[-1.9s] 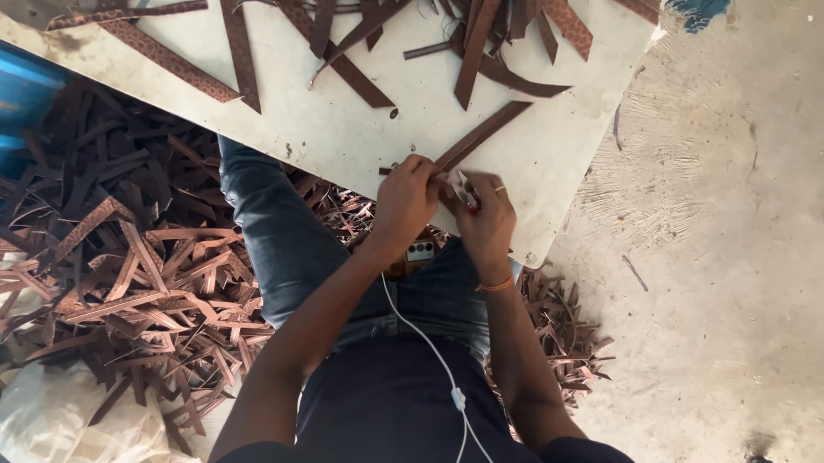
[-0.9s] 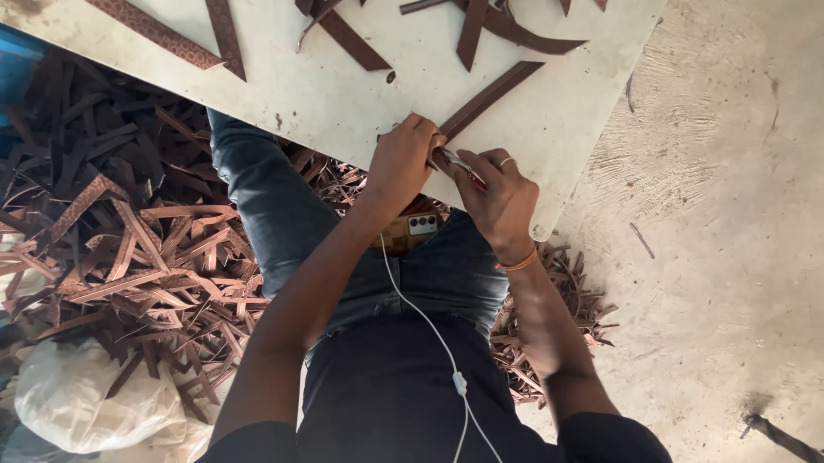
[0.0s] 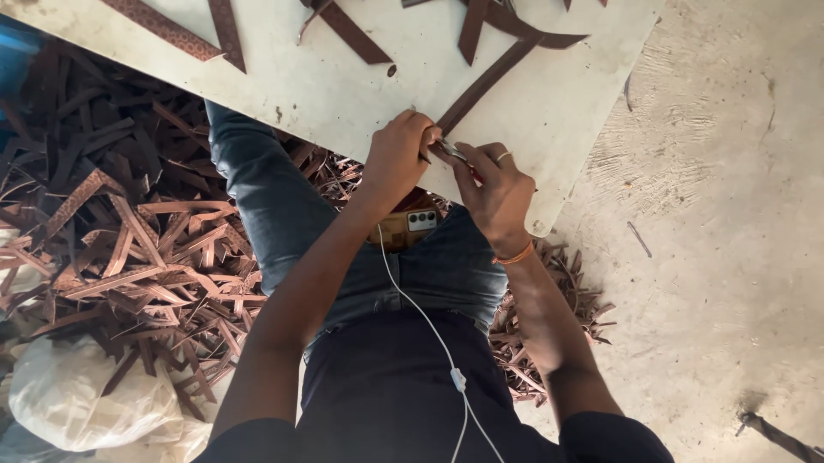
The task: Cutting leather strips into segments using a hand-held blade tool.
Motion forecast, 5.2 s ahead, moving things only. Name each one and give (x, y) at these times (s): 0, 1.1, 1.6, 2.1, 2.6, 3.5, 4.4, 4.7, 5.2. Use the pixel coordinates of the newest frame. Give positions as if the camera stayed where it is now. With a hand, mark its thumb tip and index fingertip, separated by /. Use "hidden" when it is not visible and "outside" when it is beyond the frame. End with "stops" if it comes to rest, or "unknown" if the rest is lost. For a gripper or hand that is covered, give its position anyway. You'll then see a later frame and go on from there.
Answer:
red-handled thread snips: (461, 158) (453, 149) (460, 161) (461, 161) (457, 155) (457, 152) (444, 147) (454, 157) (456, 152)
thin leather offcut strip: hidden (385, 148) (383, 144) (382, 140) hidden hidden (389, 132) (380, 131) (397, 109)
left hand: (431, 138)/(431, 135) (428, 161)/(434, 151) (424, 141)/(424, 138) (434, 149)/(429, 142) (417, 136)/(419, 136) (421, 138)/(424, 133) (412, 120)/(418, 129) (444, 144)/(435, 135) (420, 134)/(415, 133)
right hand: (458, 159)/(461, 145) (446, 149)/(452, 140) (454, 163)/(459, 149) (455, 159)/(459, 150) (451, 156)/(457, 143) (451, 152)/(456, 141) (447, 150)/(449, 143) (445, 153)/(444, 145) (445, 151)/(452, 140)

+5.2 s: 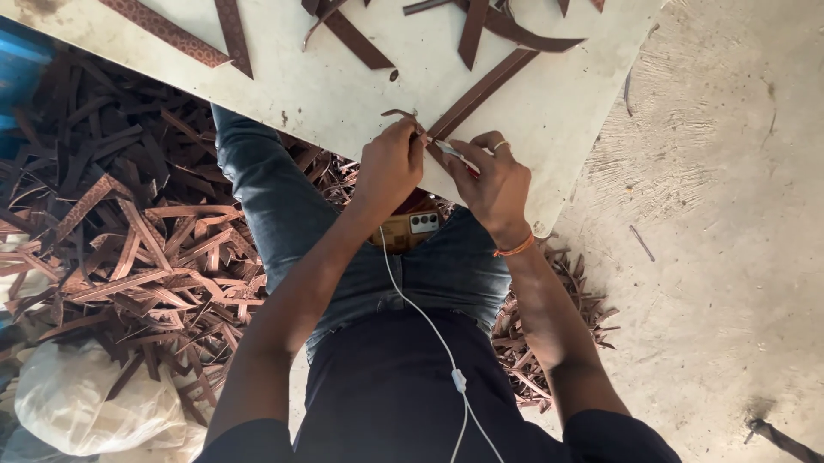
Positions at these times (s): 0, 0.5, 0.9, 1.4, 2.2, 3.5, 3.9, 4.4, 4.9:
red-handled thread snips: (458, 156) (455, 151) (450, 150) (448, 148) (451, 148) (492, 157) (502, 149) (504, 144) (496, 141)
V-shaped brown leather strap: (457, 112) (454, 110) (456, 110) (451, 108) (453, 113) (97, 261) stops
V-shaped brown leather strap: hidden hidden hidden hidden hidden outside (411, 47) (447, 102) (441, 104)
thin leather offcut strip: (400, 113) (383, 109) (390, 101) (392, 105) (374, 128) hidden hidden hidden hidden
thin leather offcut strip: hidden hidden hidden hidden hidden hidden (440, 87) (466, 126) (455, 125)
left hand: (423, 138)/(418, 137) (415, 130)/(407, 139) (416, 130)/(409, 136) (411, 134)/(402, 132) (353, 124)/(365, 120) outside (401, 121)/(404, 115) (435, 126)/(435, 109) (425, 127)/(422, 120)
right hand: (448, 155)/(454, 144) (449, 151)/(452, 140) (441, 150)/(449, 143) (439, 148)/(448, 136) (437, 152)/(452, 132) (471, 148)/(464, 144) (483, 141)/(468, 139) (494, 139)/(500, 120) (481, 134)/(491, 126)

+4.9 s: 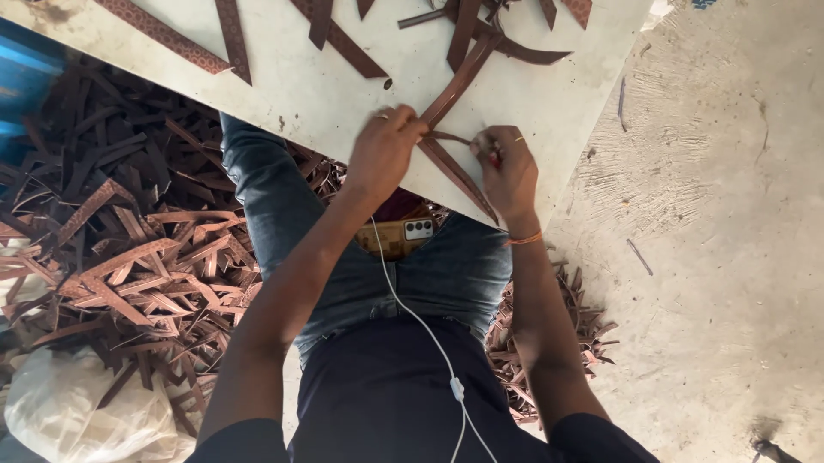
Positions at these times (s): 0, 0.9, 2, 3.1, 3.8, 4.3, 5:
red-handled thread snips: (489, 152) (473, 161) (457, 153) (446, 147) (444, 148) (450, 157) (443, 148)
thin leather offcut strip: (451, 136) (423, 137) (421, 141) (410, 140) (403, 142) (411, 154) (406, 154)
right hand: (475, 145)/(485, 137) (450, 158)/(468, 130) (454, 149)/(455, 142) (446, 147)/(448, 138) (440, 149)/(444, 142) (447, 157)/(447, 144) (441, 147)/(442, 137)

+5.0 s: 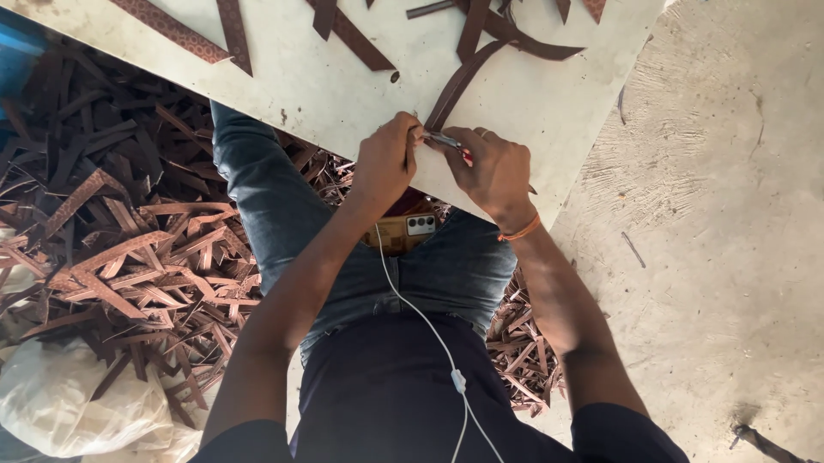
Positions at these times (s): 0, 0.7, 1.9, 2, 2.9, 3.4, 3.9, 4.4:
red-handled thread snips: (449, 143) (448, 145) (445, 137) (450, 141) (444, 146) (447, 139) (488, 165) (417, 173)
V-shaped brown leather strap: (443, 107) (441, 109) (443, 106) (443, 106) (443, 108) (444, 107) (493, 116) (79, 273)
thin leather offcut strip: (409, 148) (402, 147) (388, 140) (387, 141) (385, 136) (384, 138) (313, 125) hidden
left hand: (416, 134)/(413, 129) (414, 130)/(412, 126) (407, 125)/(411, 127) (404, 125)/(411, 128) (402, 122)/(410, 126) (402, 123)/(412, 126) (277, 168)/(292, 168) (346, 199)/(355, 174)
right hand: (447, 142)/(448, 131) (444, 145)/(449, 134) (440, 140)/(445, 131) (440, 138)/(447, 128) (439, 145)/(443, 136) (442, 142)/(449, 128) (465, 161)/(477, 149) (398, 170)/(391, 144)

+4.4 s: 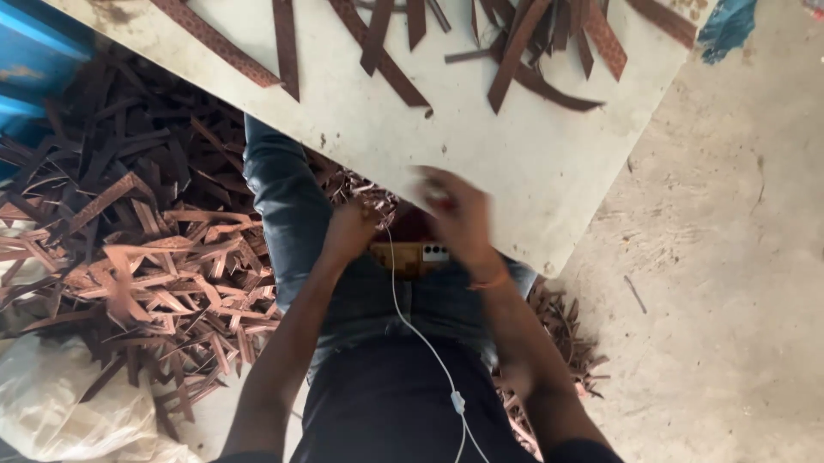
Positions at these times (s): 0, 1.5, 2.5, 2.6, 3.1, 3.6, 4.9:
red-handled thread snips: (440, 198) (570, 221) (504, 172) (502, 174) (485, 187) (489, 183) (482, 175)
V-shaped brown leather strap: (379, 28) (505, 204) (472, 145) (471, 143) (487, 142) (483, 140) (475, 142)
thin leather offcut strip: hidden (522, 174) (476, 166) (472, 168) (453, 168) (443, 171) (441, 168)
left hand: (370, 217)/(381, 194) (459, 173)/(471, 163) (457, 176)/(455, 163) (452, 177)/(454, 161) (460, 168)/(464, 160) (460, 162)/(457, 161) (456, 161)/(455, 161)
right hand: (423, 194)/(418, 170) (552, 204)/(547, 203) (500, 176)/(510, 165) (484, 174)/(500, 169) (479, 183)/(484, 174) (483, 180)/(491, 163) (481, 175)/(484, 163)

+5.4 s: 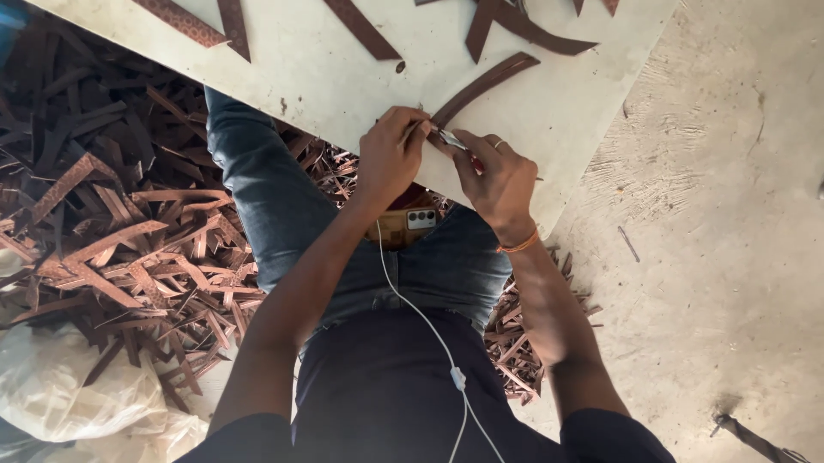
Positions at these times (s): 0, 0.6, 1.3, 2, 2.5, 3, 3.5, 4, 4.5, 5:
red-handled thread snips: (458, 145) (454, 143) (449, 135) (437, 132) (438, 128) (456, 156) (425, 156) (478, 144) stops
V-shaped brown leather strap: (452, 107) (447, 102) (447, 101) (444, 97) (442, 94) (450, 112) (53, 268) stops
V-shaped brown leather strap: (358, 26) (358, 26) (358, 26) (358, 26) (358, 26) (358, 26) (358, 26) outside (375, 9) outside
thin leather offcut strip: (408, 132) (392, 122) (389, 123) (378, 110) (339, 142) (303, 170) hidden hidden hidden hidden
left hand: (425, 124)/(423, 121) (411, 116)/(418, 114) (417, 119)/(417, 117) (404, 108)/(402, 115) (409, 120)/(398, 115) (291, 171)/(307, 173) (351, 219)/(346, 214) outside outside outside
right hand: (457, 147)/(459, 133) (450, 137)/(452, 126) (444, 135)/(448, 121) (437, 134)/(439, 125) (435, 128)/(441, 120) (443, 158)/(458, 139) (400, 150)/(401, 129) (455, 134)/(455, 125) (451, 129)/(453, 122) (453, 127)/(453, 120)

